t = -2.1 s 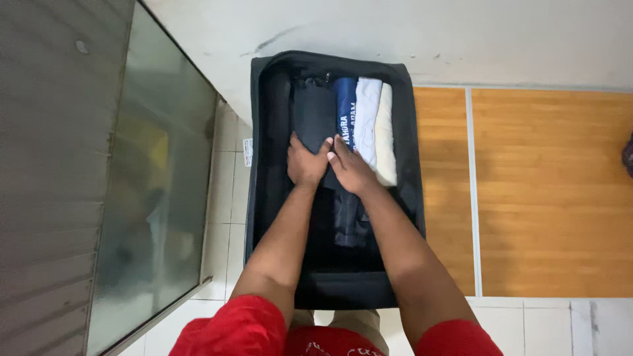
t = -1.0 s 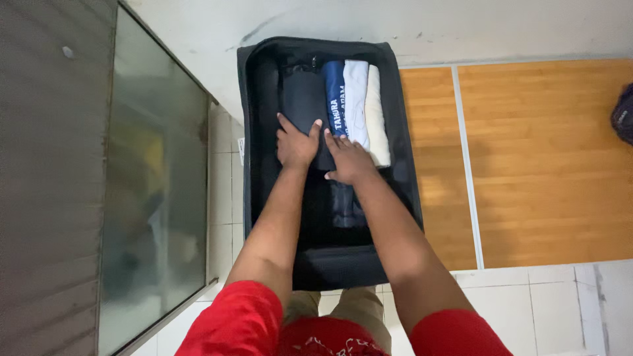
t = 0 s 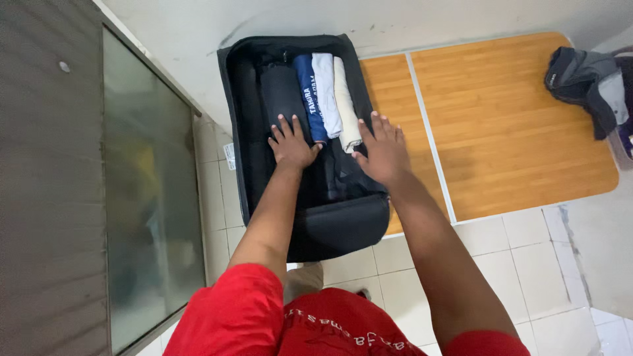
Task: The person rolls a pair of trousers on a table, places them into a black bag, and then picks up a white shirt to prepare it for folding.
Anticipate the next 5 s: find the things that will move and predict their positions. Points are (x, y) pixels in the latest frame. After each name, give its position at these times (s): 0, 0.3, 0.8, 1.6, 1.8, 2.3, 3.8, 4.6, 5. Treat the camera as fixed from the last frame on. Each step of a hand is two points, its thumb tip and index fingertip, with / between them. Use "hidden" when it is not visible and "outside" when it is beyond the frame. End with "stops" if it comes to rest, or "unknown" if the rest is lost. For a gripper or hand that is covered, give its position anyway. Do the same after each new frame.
left hand: (320, 147)/(292, 116) (342, 150)/(313, 130) (414, 206)/(402, 170) (434, 201)/(418, 182) (445, 196)/(430, 176) (491, 169)/(474, 150) (567, 101)/(549, 87) (603, 100)/(581, 85) (621, 55)/(605, 74)
right hand: (355, 155)/(361, 120) (379, 166)/(391, 140) (443, 224)/(454, 201) (508, 216)/(517, 200) (515, 212)/(523, 199) (538, 187)/(544, 177) (613, 121)/(618, 112) outside outside

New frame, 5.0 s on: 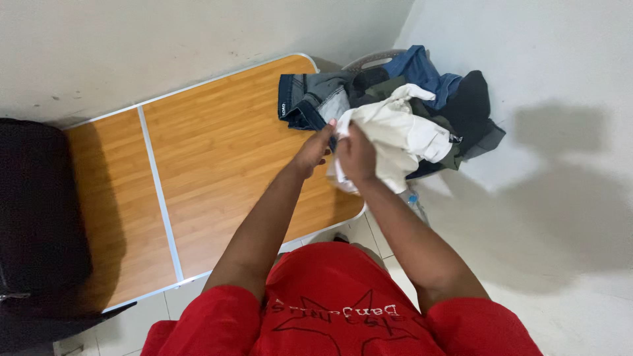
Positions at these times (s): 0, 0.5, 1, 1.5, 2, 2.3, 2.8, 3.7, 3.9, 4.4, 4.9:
white shirt with yellow print: (388, 140) (340, 150) (278, 174) (205, 171) (219, 196) (235, 205) (256, 282) (258, 287) (259, 294) (220, 306) (234, 250)
left hand: (334, 123)/(341, 138) (269, 152)/(275, 153) (184, 186)/(191, 185) (85, 194)/(53, 193) (176, 244)/(181, 221) (131, 264)/(170, 238) outside outside outside outside outside/(4, 355)
right hand: (345, 138)/(345, 126) (302, 170)/(303, 163) (328, 174)/(336, 171) (221, 158)/(230, 159) (185, 185)/(190, 180) (217, 244)/(216, 218) (295, 348)/(291, 331) outside outside outside outside/(273, 350)

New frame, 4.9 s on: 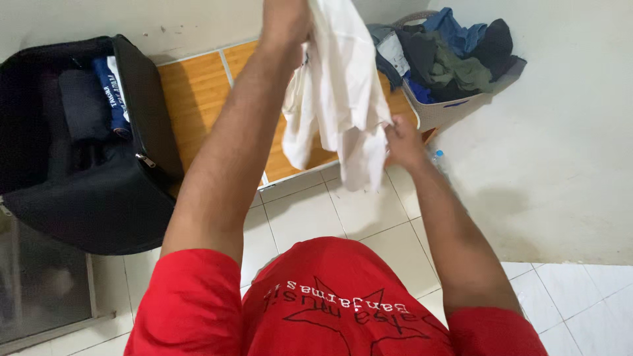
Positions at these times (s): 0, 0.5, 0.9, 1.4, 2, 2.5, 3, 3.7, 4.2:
white shirt with yellow print: (338, 94) (391, 154) (374, 137) (352, 136) (364, 125) (365, 130) (362, 132) (379, 119) (380, 132)
left hand: outside (396, 133)/(385, 117) (381, 80)/(390, 85) (367, 64)/(373, 74) (378, 74)/(376, 82) (377, 80)/(382, 90) (373, 71)/(371, 92) (334, 60)/(342, 78) (365, 64)/(374, 78)
right hand: (383, 125)/(382, 124) (422, 61)/(422, 64) (410, 84)/(409, 77) (390, 109)/(387, 107) (395, 92)/(395, 93) (397, 91)/(393, 82) (398, 101)/(397, 103) (461, 68)/(460, 71) (449, 100)/(458, 93)

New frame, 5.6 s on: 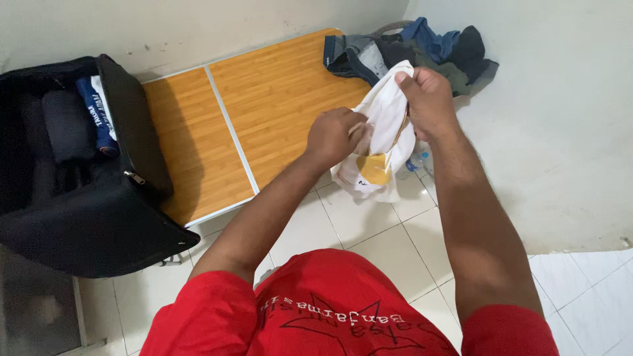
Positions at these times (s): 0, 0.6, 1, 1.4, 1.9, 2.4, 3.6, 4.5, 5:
white shirt with yellow print: (381, 138) (341, 158) (349, 145) (378, 118) (389, 121) (363, 153) (376, 148) (370, 149) (361, 126)
left hand: (369, 132)/(364, 119) (354, 87)/(352, 94) (336, 76)/(337, 77) (337, 137)/(326, 127) (339, 155)/(324, 125) (356, 104)/(353, 120) (364, 144)/(354, 123) (363, 106)/(367, 108) (337, 89)/(335, 95)
right hand: (401, 75)/(398, 81) (387, 106)/(393, 94) (362, 111)/(369, 112) (408, 68)/(408, 80) (439, 62)/(431, 65) (417, 83)/(423, 76) (412, 86)/(400, 88) (402, 110)/(417, 112) (426, 109)/(420, 108)

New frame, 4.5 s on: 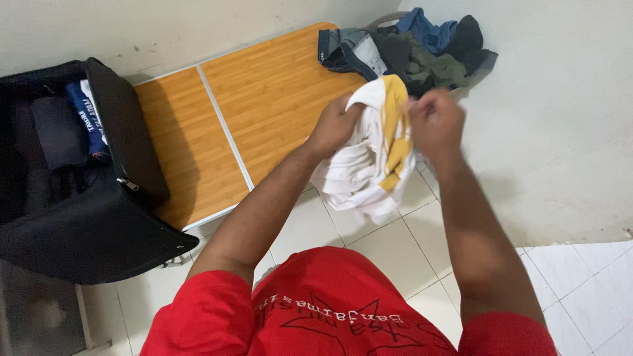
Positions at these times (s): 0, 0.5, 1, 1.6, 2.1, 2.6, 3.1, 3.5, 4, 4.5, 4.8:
white shirt with yellow print: (368, 146) (359, 123) (390, 152) (353, 141) (356, 147) (381, 159) (362, 138) (348, 145) (371, 151) (362, 155) (367, 154)
left hand: (361, 103)/(365, 104) (334, 85)/(333, 91) (379, 143)/(369, 116) (343, 86)/(357, 93) (330, 82)/(325, 95) (374, 148)/(346, 153) (347, 94)/(349, 101) (326, 76)/(327, 87) (373, 131)/(356, 107) (378, 134)/(363, 112) (368, 110)/(357, 110)
right hand: (401, 107)/(417, 109) (426, 105)/(419, 104) (417, 84)/(408, 87) (377, 139)/(381, 137) (419, 107)/(416, 109) (408, 88)/(404, 92) (409, 92)/(408, 96) (382, 123)/(386, 130) (380, 104)/(381, 111) (382, 106)/(382, 110) (379, 128)/(388, 106)

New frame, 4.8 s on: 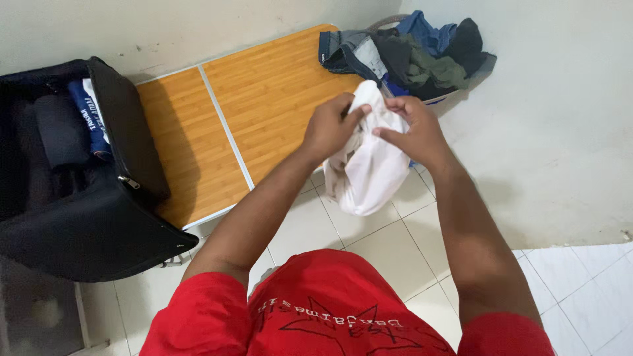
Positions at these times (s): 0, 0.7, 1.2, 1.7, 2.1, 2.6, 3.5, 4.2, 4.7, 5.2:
white shirt with yellow print: (367, 153) (359, 141) (349, 136) (371, 162) (346, 162) (347, 159) (354, 157) (353, 160) (358, 146) (328, 167)
left hand: (369, 109)/(357, 109) (348, 88)/(359, 103) (320, 86)/(321, 103) (359, 114)/(349, 123) (358, 102)/(354, 122) (351, 99)/(354, 114) (355, 105)/(358, 109) (361, 110)/(355, 117) (350, 110)/(335, 120) (374, 90)/(372, 104)
right hand: (379, 127)/(388, 105) (397, 119)/(402, 106) (410, 98)/(406, 100) (382, 115)/(381, 117) (384, 124)/(384, 116) (376, 126)/(377, 125) (389, 113)/(393, 112) (398, 98)/(399, 99) (404, 96)/(407, 97) (361, 126)/(371, 110)

